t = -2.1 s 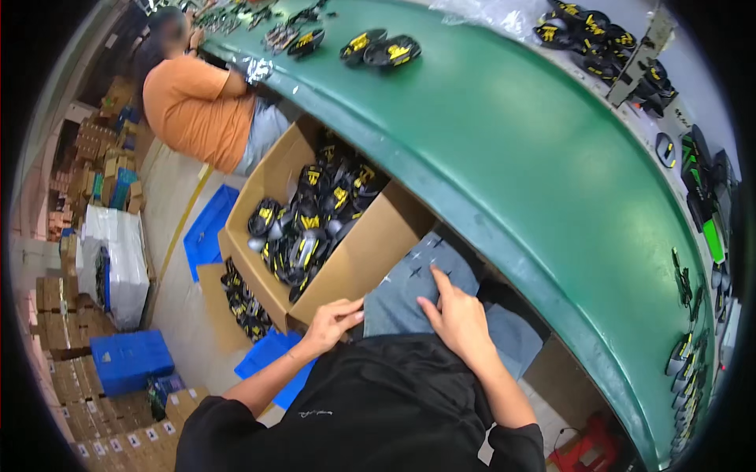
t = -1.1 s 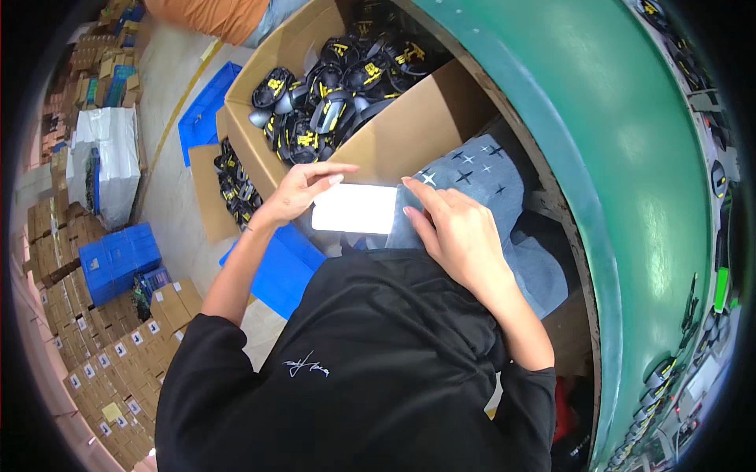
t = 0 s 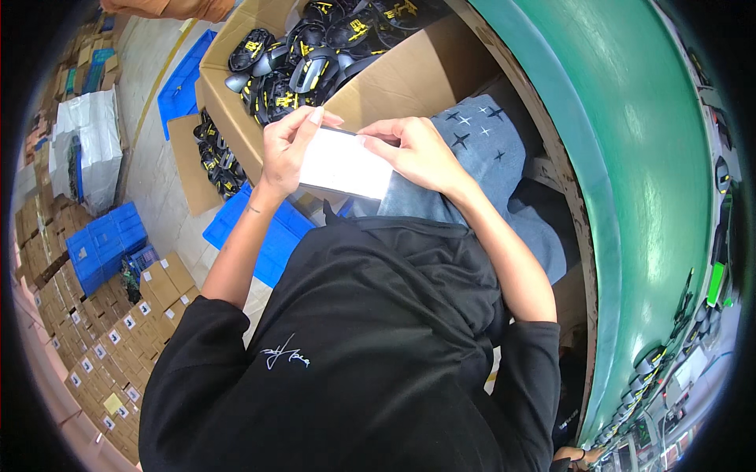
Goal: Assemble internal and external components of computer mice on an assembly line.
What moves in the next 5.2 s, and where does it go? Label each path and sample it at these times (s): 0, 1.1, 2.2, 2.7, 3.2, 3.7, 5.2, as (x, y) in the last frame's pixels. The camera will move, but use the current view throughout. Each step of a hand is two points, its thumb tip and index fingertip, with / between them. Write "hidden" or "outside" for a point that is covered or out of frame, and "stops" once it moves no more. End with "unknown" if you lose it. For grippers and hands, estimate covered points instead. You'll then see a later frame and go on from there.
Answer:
left hand: (318, 111)/(336, 120) (322, 111)/(337, 120) (324, 110)/(337, 121) (320, 105)/(338, 109) (306, 160)/(330, 113) (311, 156)/(340, 108) (324, 108)/(349, 126)
right hand: (365, 145)/(363, 135) (366, 142)/(365, 134) (365, 137)/(365, 132) (363, 135)/(364, 133) (359, 134)/(363, 137) (363, 134)/(363, 136) (364, 129)/(361, 117)

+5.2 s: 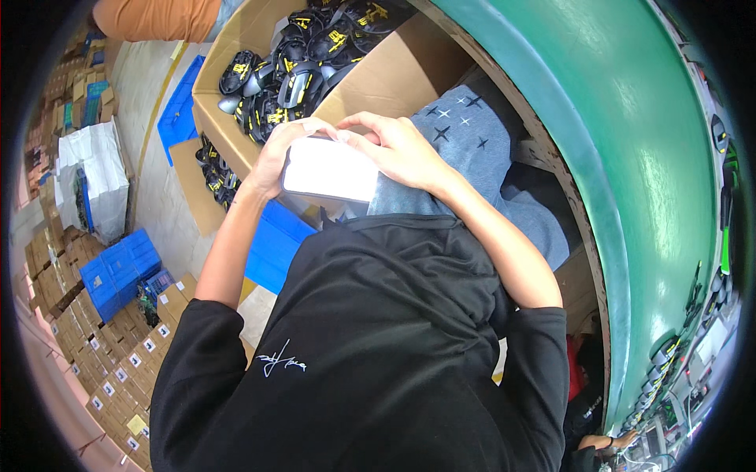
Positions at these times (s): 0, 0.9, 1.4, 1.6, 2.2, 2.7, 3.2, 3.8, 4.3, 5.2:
smartphone: (331, 171) (332, 170) (333, 167) (332, 167) (334, 167) (335, 165) (337, 164) (340, 163) (342, 162) (348, 159)
left hand: (307, 122)/(334, 136) (312, 118)/(339, 129) (315, 118)/(341, 133) (315, 119)/(338, 135) (319, 119)/(347, 132) (321, 118)/(347, 130) stops
right hand: (347, 138)/(345, 126) (344, 135)/(349, 130) (346, 136)/(349, 127) (347, 139)/(349, 126) (350, 144)/(351, 128) (350, 143)/(353, 128) (353, 141)/(353, 128) (354, 156)/(356, 125) (357, 152)/(361, 125) (364, 135)/(364, 125)

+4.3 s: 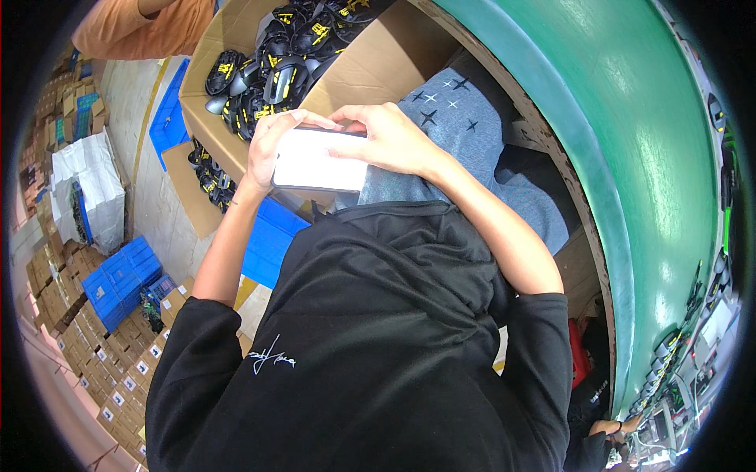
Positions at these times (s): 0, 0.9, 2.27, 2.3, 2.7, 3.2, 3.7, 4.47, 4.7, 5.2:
smartphone: (319, 160) (325, 157) (332, 153) (332, 153) (330, 155) (340, 139) (346, 140) (352, 148) (361, 142) (360, 150)
right hand: (333, 150)/(336, 121) (339, 132)/(340, 120) (346, 128)/(347, 117) (346, 128)/(347, 117) (339, 131)/(342, 122) (348, 115)/(350, 113) (359, 115)/(359, 112) (396, 120)/(410, 111) (385, 159)/(428, 161) (378, 152)/(393, 159)

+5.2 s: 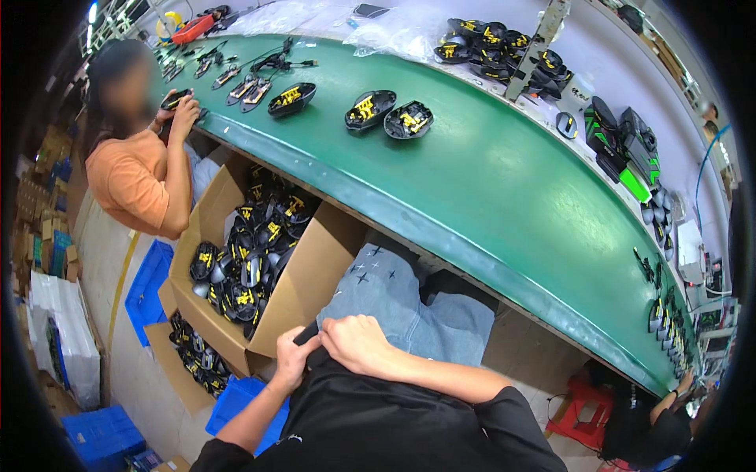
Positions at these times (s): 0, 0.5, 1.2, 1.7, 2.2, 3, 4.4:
black and grey mouse shell with yellow insert: (370, 110) (370, 110) (370, 110) (370, 110) (383, 114) (445, 120) (426, 7)
black and grey mouse shell with yellow insert: (408, 120) (408, 120) (408, 120) (408, 120) (417, 130) (450, 150) (438, 61)
left hand: (322, 335)/(318, 340) (325, 344)/(340, 335) (330, 343)/(325, 336) (323, 321)/(319, 310) (386, 133)/(379, 92) (448, 125)/(449, 129) (439, 14)/(412, 5)
right hand: (323, 332)/(336, 335) (324, 332)/(333, 333) (334, 319)/(343, 317) (421, 174)/(421, 162) (408, 152)/(412, 119) (439, 179)/(454, 146) (443, 173)/(456, 159)

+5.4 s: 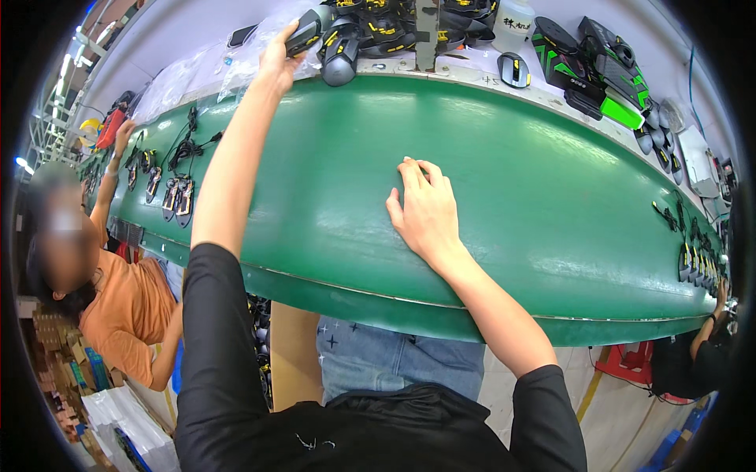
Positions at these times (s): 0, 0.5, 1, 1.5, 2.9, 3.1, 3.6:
black and grey mouse shell with yellow insert: (339, 54) (339, 54) (346, 43) (353, 15) (341, 23) stops
left hand: (296, 20)/(297, 29) (320, 31)/(288, 33) (356, 68)/(324, 46) (364, 10)/(333, 8) (374, 267)/(372, 258) stops
right hand: (399, 193)/(406, 168) (397, 194)/(406, 172) (406, 191)/(413, 172) (404, 188)/(413, 174) (422, 184)/(432, 162) (419, 177)/(427, 159) (390, 192)/(384, 167)

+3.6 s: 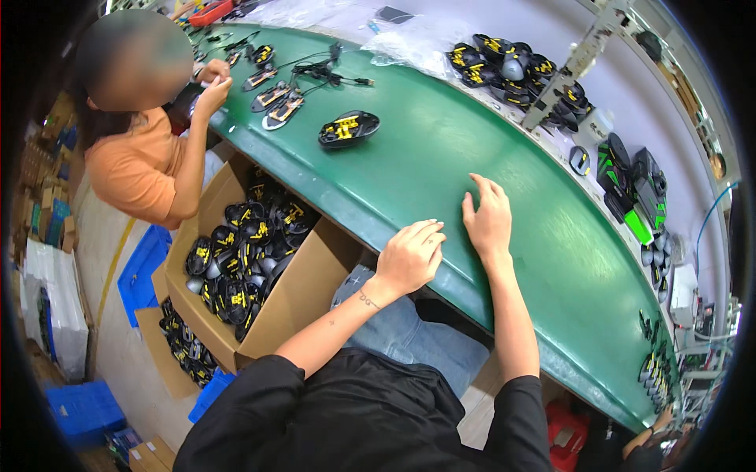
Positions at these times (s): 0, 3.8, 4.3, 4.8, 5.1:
left hand: (438, 245)/(441, 238) (246, 83)/(264, 77) (190, 93)/(212, 80) (449, 77)/(475, 78) (591, 153)/(611, 162)

